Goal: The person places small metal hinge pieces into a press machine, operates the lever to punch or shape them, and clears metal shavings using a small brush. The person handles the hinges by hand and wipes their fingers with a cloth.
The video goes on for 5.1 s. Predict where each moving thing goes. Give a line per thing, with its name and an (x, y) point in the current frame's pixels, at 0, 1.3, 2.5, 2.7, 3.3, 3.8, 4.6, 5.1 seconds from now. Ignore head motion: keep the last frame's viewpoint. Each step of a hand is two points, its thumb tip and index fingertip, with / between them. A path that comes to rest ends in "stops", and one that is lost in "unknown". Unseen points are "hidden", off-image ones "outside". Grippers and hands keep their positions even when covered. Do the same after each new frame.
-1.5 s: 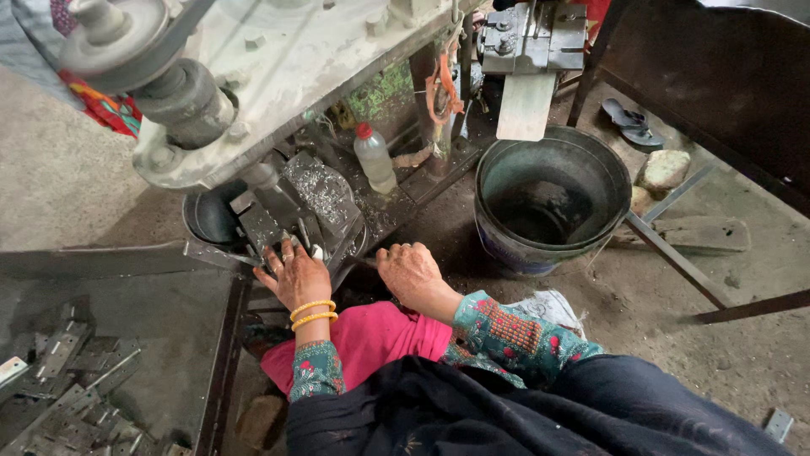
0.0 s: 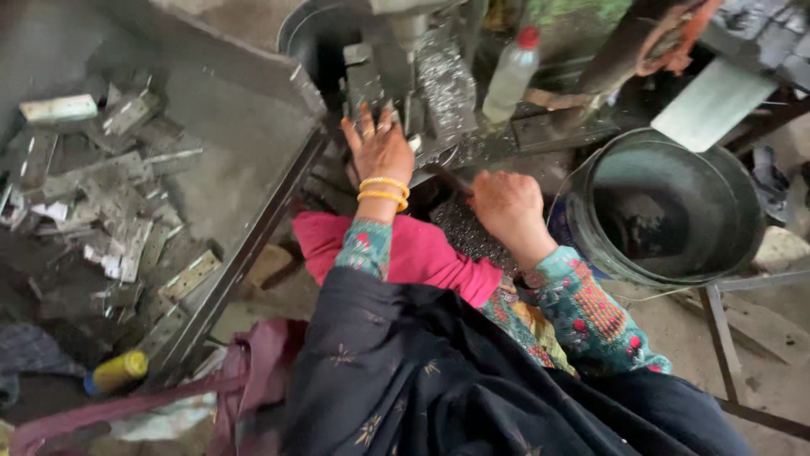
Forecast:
bent metal press lever: (453, 180) (461, 187) (450, 204) (438, 202) (417, 207) (425, 199) (432, 196) (432, 199)
steel hinge with holes: hidden hidden hidden hidden hidden hidden (254, 190) (212, 176)
shiny steel hinge: hidden hidden hidden hidden (148, 277) (108, 259) (139, 269) (139, 269)
left hand: (412, 140)/(391, 116) (407, 123)/(399, 105) (400, 109)/(395, 92) (318, 171)/(312, 153) (194, 216)/(180, 218) (193, 229)/(128, 246) (257, 212)/(226, 196) (238, 173)/(211, 169)
right hand: (470, 200)/(487, 192) (488, 212)/(499, 200) (485, 231)/(487, 208) (484, 194)/(490, 185) (489, 169)/(489, 167) (490, 166)/(491, 164) (486, 164)/(483, 162) (480, 164)/(484, 164)

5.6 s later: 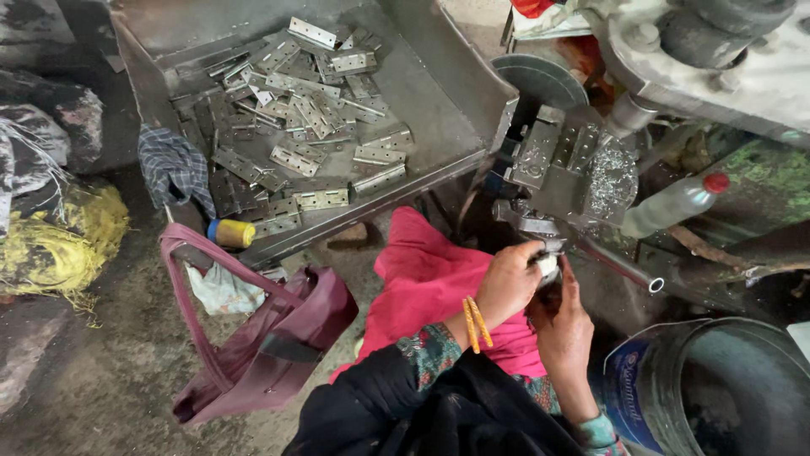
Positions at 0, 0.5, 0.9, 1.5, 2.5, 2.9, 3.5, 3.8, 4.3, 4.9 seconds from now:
bent metal press lever: (610, 260) (610, 260) (638, 238) (607, 259) (586, 292) (590, 285) (578, 286) (647, 268) (632, 257) (602, 264)
steel hinge with holes: (547, 257) (554, 279) (571, 199) (570, 181) (573, 171) (574, 168) hidden hidden hidden hidden
left hand: (545, 263)/(553, 244) (554, 310)/(560, 262) (571, 229)/(579, 211) (573, 206)/(568, 185) (569, 201)/(573, 178) (570, 190)/(571, 174) (566, 177)/(564, 159) (570, 233)/(576, 192) (579, 184)/(572, 175) (572, 193)/(566, 179)
right hand: (534, 300)/(568, 257) (560, 310)/(558, 280) (631, 257)/(637, 238) (606, 288)/(612, 295) (574, 324)/(593, 321) (585, 315)/(604, 311) (561, 322)/(577, 321) (596, 279)/(617, 283) (598, 272)/(615, 277) (595, 300)/(610, 302)

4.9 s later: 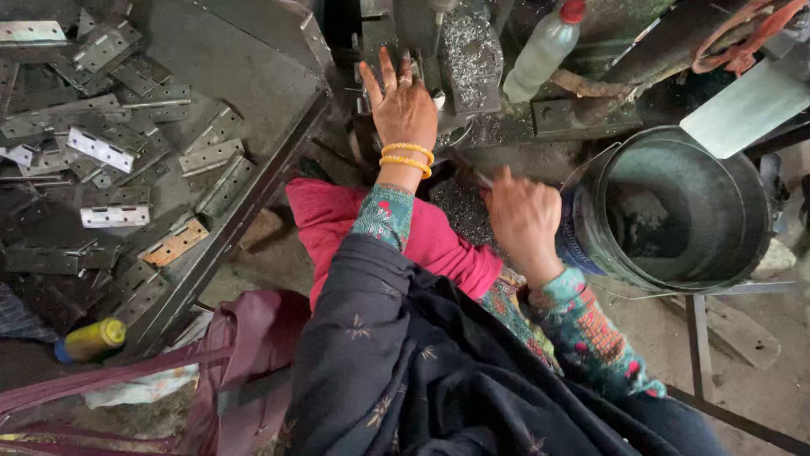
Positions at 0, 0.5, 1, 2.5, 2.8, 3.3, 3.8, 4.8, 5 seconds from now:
bent metal press lever: (471, 172) (472, 186) (473, 194) (465, 188) (481, 167) (476, 162) (471, 158) (477, 158) (478, 161)
steel hinge with holes: (225, 187) (225, 187) (225, 187) (225, 187) (225, 187) (195, 182) (196, 162) stops
left hand: (423, 91)/(411, 76) (422, 105)/(414, 92) (423, 102)/(409, 85) (408, 67)/(400, 43) (329, 130)/(318, 102) (212, 179)/(163, 167) (220, 169)/(182, 157) (217, 176)/(185, 160) (218, 176)/(184, 158)
right hand: (491, 195)/(505, 189) (484, 210)/(503, 203) (480, 218)/(497, 220) (486, 219)/(502, 211) (496, 150)/(509, 157) (511, 156)/(516, 153) (508, 147)/(514, 150) stops

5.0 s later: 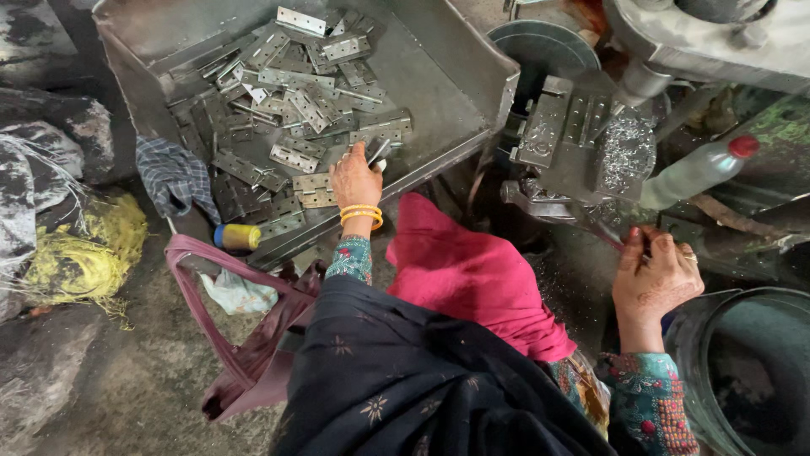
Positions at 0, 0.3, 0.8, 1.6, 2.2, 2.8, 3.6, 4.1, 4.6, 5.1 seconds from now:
steel hinge with holes: (376, 151) (376, 151) (376, 152) (374, 151) (374, 153) (375, 152) (377, 151) (376, 152) (376, 150) (368, 131)

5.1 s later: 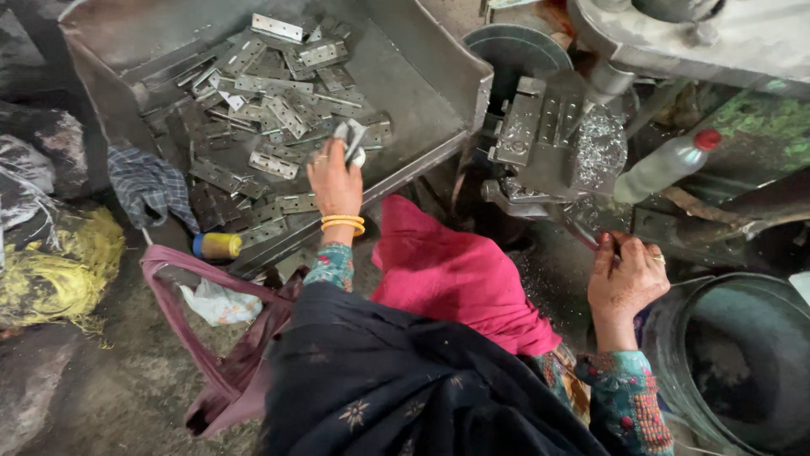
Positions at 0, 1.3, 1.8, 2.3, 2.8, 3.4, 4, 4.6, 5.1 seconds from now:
bent metal press lever: (578, 233) (559, 266) (555, 261) (560, 256) (562, 258) (570, 241) (574, 245) (562, 266) (557, 268)
steel hinge with holes: (349, 137) (547, 155) (545, 141) (541, 135) hidden hidden hidden hidden hidden
left hand: (357, 164)/(342, 140) (550, 177)/(541, 155) (539, 170)/(538, 153) (536, 154)/(546, 128) (537, 177)/(531, 145) (564, 156)/(560, 150) (552, 180)/(547, 159) (542, 176)/(538, 157) (545, 166)/(542, 148)
right hand: (608, 236)/(613, 241) (561, 290)/(581, 294) (561, 294)/(579, 292) (573, 282)/(590, 278) (566, 283)/(587, 273) (574, 260)/(598, 257) (581, 269)/(601, 266) (576, 291)/(590, 287) (560, 297)/(579, 296)

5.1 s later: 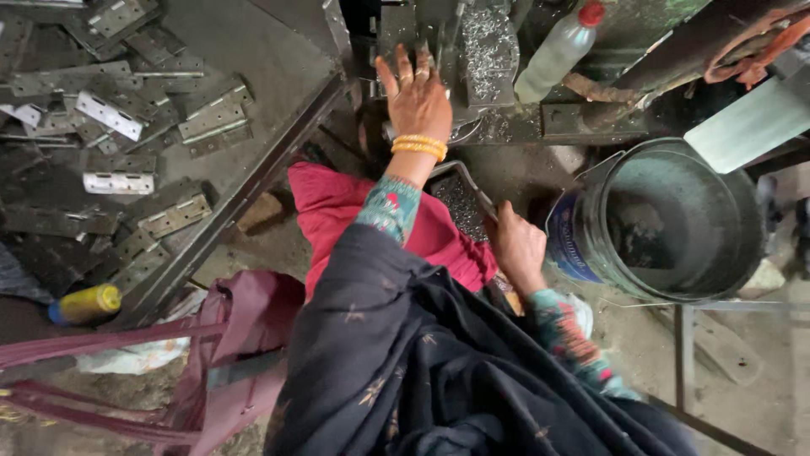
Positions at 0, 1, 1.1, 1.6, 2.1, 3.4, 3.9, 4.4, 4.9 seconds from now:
bent metal press lever: (477, 193) (480, 185) (480, 186) (475, 181) (467, 162) (476, 157) (479, 168) (476, 188) (478, 184)
steel hinge with holes: (214, 122) (214, 122) (214, 122) (214, 122) (214, 122) (380, 78) (436, 86) (432, 71) (433, 63)
left hand: (438, 85)/(430, 63) (434, 75)/(429, 61) (436, 71)/(429, 58) (438, 61)/(433, 41) (296, 88)/(288, 59) (349, 84)/(330, 37) (441, 114)/(436, 95) (437, 104)/(429, 84) (432, 84)/(425, 59)
right hand: (487, 222)/(504, 215) (492, 209)/(510, 204) (488, 202)/(510, 201) (490, 195)/(513, 190) (489, 178)/(499, 165) (504, 148)/(518, 158) (493, 191)/(512, 188) (486, 211)/(508, 207) (485, 209)/(504, 208)

